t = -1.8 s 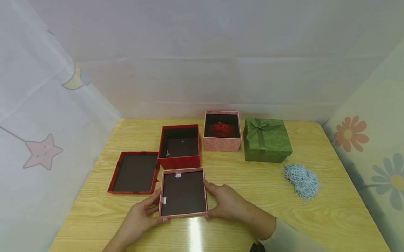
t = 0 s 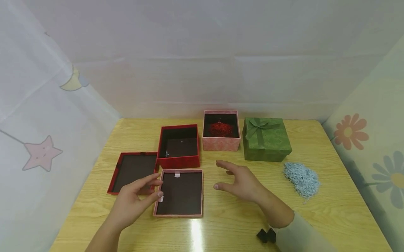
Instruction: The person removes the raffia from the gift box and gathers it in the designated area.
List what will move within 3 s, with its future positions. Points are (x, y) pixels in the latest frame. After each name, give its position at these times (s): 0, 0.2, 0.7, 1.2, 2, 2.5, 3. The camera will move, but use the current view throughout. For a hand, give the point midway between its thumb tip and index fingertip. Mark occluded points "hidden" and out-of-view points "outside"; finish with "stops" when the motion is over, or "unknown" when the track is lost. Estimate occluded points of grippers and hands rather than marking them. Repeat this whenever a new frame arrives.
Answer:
left hand: (156, 185) (161, 180) (174, 167) (187, 148) (198, 136) (201, 133) (203, 132)
right hand: (210, 174) (211, 171) (217, 160) (220, 149) (220, 132) (218, 125) (214, 123)

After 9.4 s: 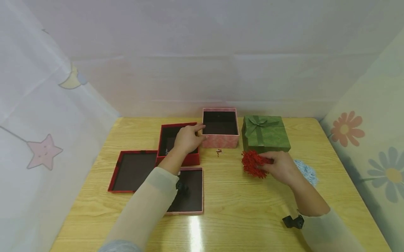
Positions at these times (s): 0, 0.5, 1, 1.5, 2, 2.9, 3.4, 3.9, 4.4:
red raffia bunch: (254, 164) (266, 171) (273, 173) stops
left hand: (201, 130) (202, 125) (212, 126) (222, 133) (229, 136) (240, 143) (244, 147) (245, 146) unknown
right hand: (252, 162) (263, 168) (270, 172) (268, 169) (271, 168) (281, 153) (281, 146) (277, 146) unknown

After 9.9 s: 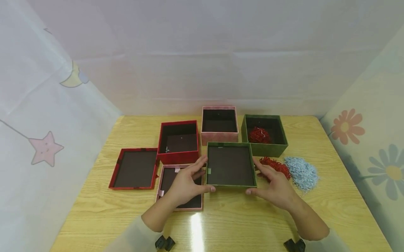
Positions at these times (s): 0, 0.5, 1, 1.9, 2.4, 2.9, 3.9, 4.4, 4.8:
green box lid with bow: (230, 165) (231, 173) (231, 179) stops
left hand: (206, 172) (209, 179) (211, 187) (209, 182) (212, 175) (219, 162) (238, 143) (244, 139) (247, 139)
right hand: (245, 175) (245, 180) (245, 187) (245, 186) (245, 178) (250, 167) (260, 141) (259, 129) (254, 127)

